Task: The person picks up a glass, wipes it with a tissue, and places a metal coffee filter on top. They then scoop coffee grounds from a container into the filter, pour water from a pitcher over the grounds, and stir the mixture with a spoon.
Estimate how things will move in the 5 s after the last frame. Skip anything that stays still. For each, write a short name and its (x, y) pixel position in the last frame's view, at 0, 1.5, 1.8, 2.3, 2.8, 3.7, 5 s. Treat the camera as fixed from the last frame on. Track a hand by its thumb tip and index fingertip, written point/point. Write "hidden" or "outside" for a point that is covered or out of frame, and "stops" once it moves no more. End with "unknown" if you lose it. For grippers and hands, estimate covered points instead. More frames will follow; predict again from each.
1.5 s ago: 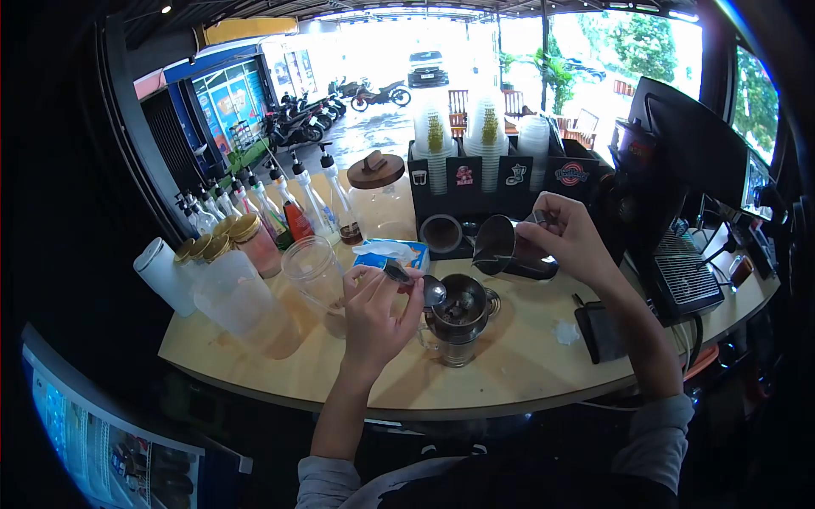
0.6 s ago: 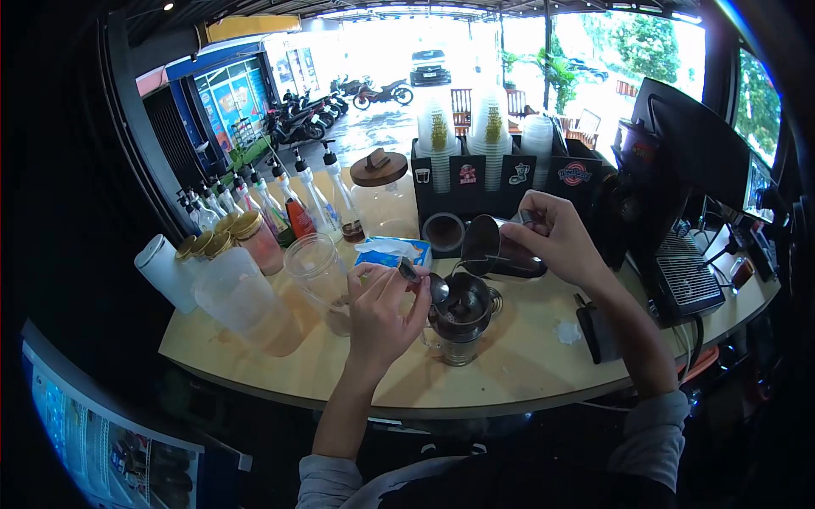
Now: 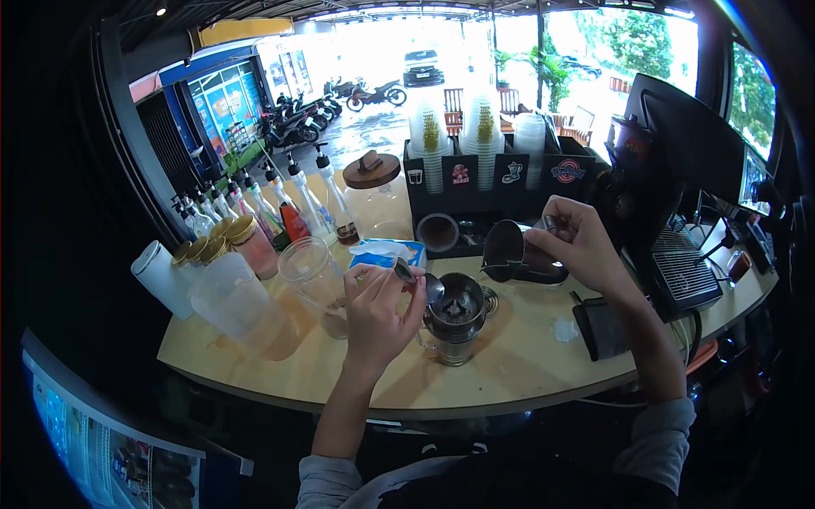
small stainless steel pitcher: (518, 253) (538, 290) (544, 280) stops
metal spoon: (419, 280) (424, 284) (442, 279) (479, 295) (496, 298) (495, 266) (494, 247)
metal coffee filter: (455, 307) (455, 307) (455, 307) (455, 307) (454, 298) stops
left hand: (419, 278)/(421, 272) (432, 280)/(432, 275) (448, 276)/(450, 268) (460, 308)/(437, 266) (462, 324)/(444, 267) (459, 315)/(449, 258) (455, 320)/(449, 261)
right hand: (528, 229)/(552, 234) (556, 277)/(564, 285) (549, 268)/(552, 245) (488, 304)/(485, 283) (499, 296)/(489, 293) (503, 255)/(495, 254) (488, 245)/(484, 246)

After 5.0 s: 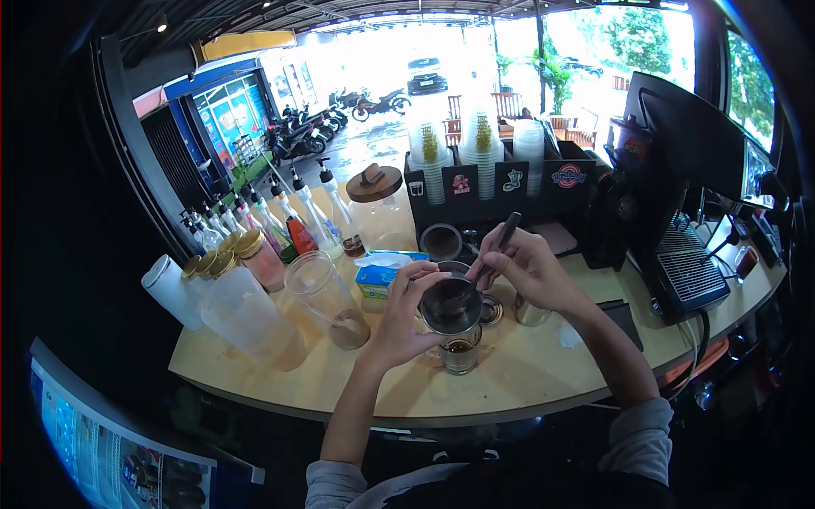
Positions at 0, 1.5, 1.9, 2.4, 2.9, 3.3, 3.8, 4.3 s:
small stainless steel pitcher: (531, 309) (531, 309) (538, 296) (539, 270) (490, 263) (468, 264) (466, 265) (485, 262)
metal spoon: (490, 258) (503, 339) stops
left hand: (455, 330)/(447, 273) (462, 321)/(434, 273) (459, 326)/(430, 276) (467, 327)/(435, 278) stops
right hand: (483, 256)/(480, 258) (542, 322)/(533, 310) (560, 290)/(559, 297) (567, 252)/(568, 264) (523, 234)/(538, 243) (500, 234)/(523, 241) (495, 236)/(523, 236) (508, 232)/(533, 237)

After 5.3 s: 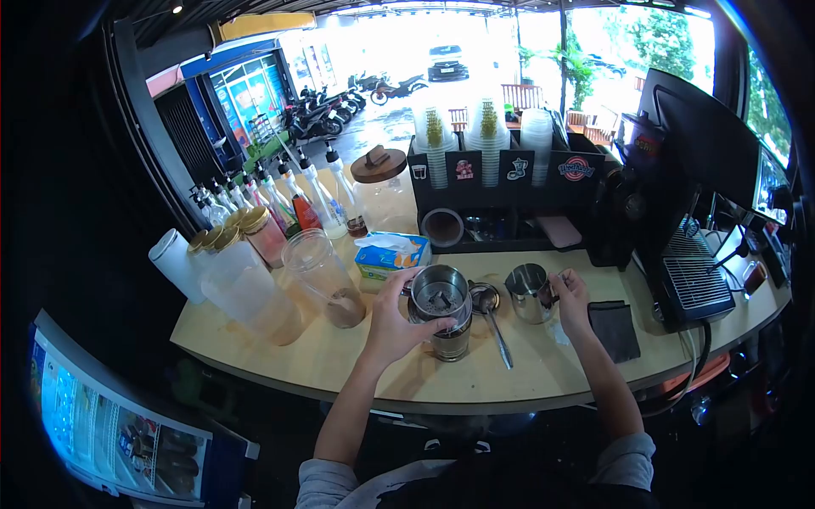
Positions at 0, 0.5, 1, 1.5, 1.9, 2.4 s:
clear plastic jar of coffee grounds: (325, 279) (325, 279) (325, 279) (325, 279) (335, 282) (352, 304)
left hand: (453, 319)/(422, 269) (456, 321)/(423, 265) (432, 336)/(392, 259) (332, 306)/(294, 271) (342, 314)/(322, 272) (339, 322)/(323, 276)
right hand: (550, 270)/(556, 281) (551, 277)/(553, 289) (559, 271)/(563, 267) (316, 270)/(312, 259) (298, 280)/(305, 276) (334, 314)/(344, 309)

